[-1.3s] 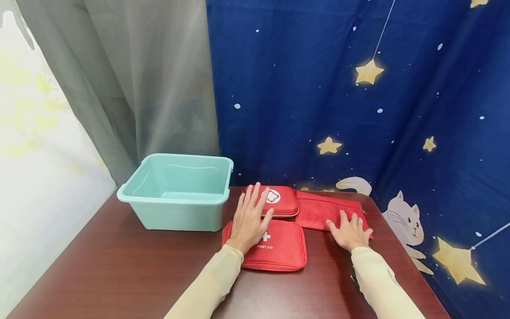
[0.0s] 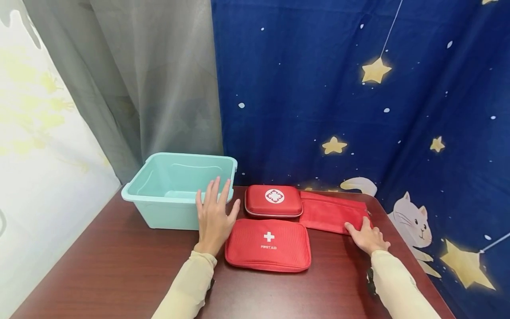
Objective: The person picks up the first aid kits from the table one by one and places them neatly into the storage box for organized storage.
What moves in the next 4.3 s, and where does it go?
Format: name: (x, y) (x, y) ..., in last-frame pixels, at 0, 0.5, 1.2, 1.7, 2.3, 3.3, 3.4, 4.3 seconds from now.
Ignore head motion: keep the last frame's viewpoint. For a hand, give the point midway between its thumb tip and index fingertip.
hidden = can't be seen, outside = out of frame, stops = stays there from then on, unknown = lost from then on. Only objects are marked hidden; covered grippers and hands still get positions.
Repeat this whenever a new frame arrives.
flat red zipper pouch: (335, 214) (335, 214) (335, 213) (335, 215) (333, 214) (333, 201) (334, 199) (328, 181)
left hand: (228, 190) (214, 196) (205, 201) (205, 203) (200, 202) (180, 201) stops
right hand: (352, 222) (356, 221) (362, 221) (362, 223) (361, 221) (359, 198) (358, 195) (346, 172)

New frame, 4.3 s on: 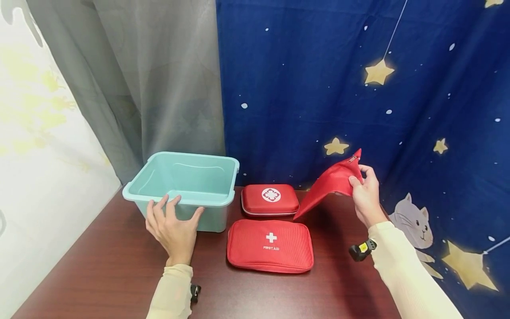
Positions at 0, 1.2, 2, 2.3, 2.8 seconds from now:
flat red zipper pouch: (331, 182) (297, 149) (274, 132) (260, 131) (245, 134)
right hand: (349, 172) (314, 136) (290, 115) (276, 112) (258, 116)

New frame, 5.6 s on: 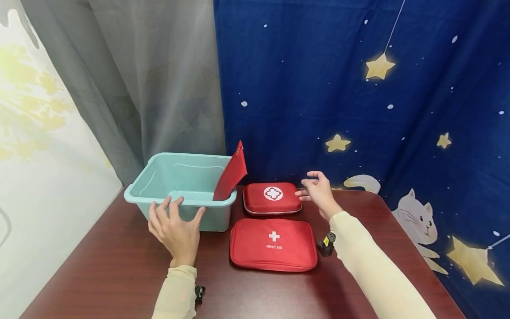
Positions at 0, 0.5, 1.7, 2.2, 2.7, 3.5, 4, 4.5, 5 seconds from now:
right hand: (302, 177) (306, 187) (296, 195) (293, 196) (291, 198) stops

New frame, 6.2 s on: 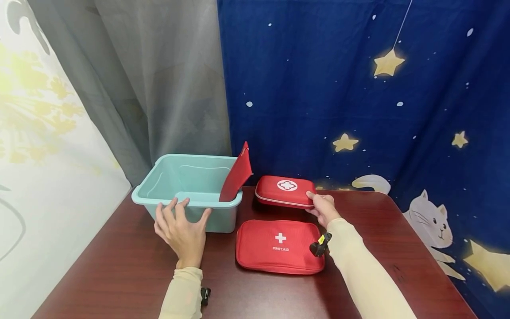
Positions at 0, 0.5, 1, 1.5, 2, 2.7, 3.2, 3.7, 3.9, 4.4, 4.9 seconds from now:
red hard first aid case with round emblem: (285, 191) (289, 173) (287, 163) (286, 152) (280, 148) (266, 148) (255, 148) (246, 159) (239, 165) (231, 173) (197, 196)
right hand: (306, 195) (311, 179) (311, 169) (311, 159) (304, 155) (292, 151) (283, 149) (272, 151) (266, 151) (258, 154) (269, 161)

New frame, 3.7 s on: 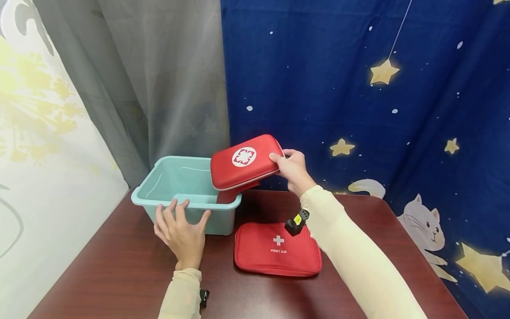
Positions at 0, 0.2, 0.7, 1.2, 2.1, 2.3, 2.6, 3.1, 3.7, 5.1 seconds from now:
red hard first aid case with round emblem: (247, 162) (241, 168) (233, 176) (200, 195) stops
right hand: (271, 154) (265, 155) (258, 157) (268, 164) (296, 186) (301, 191) (306, 197) (309, 207) (309, 217) (299, 230)

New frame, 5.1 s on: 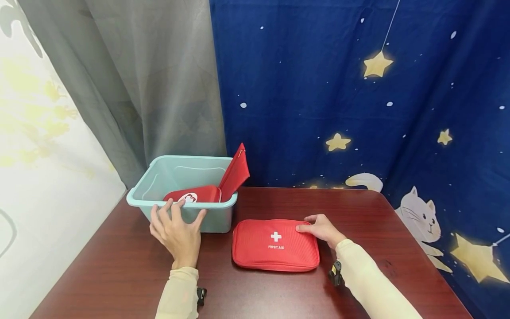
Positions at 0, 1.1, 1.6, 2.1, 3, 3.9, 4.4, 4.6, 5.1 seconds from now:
large red soft FIRST AID bag: (276, 245) (275, 245) (274, 243) (273, 243) (277, 237) (292, 201) (296, 186) (296, 180) (290, 172)
right hand: (297, 226) (295, 229) (294, 229) (293, 229) (301, 220) (321, 194) (326, 181) (327, 176) (321, 167)

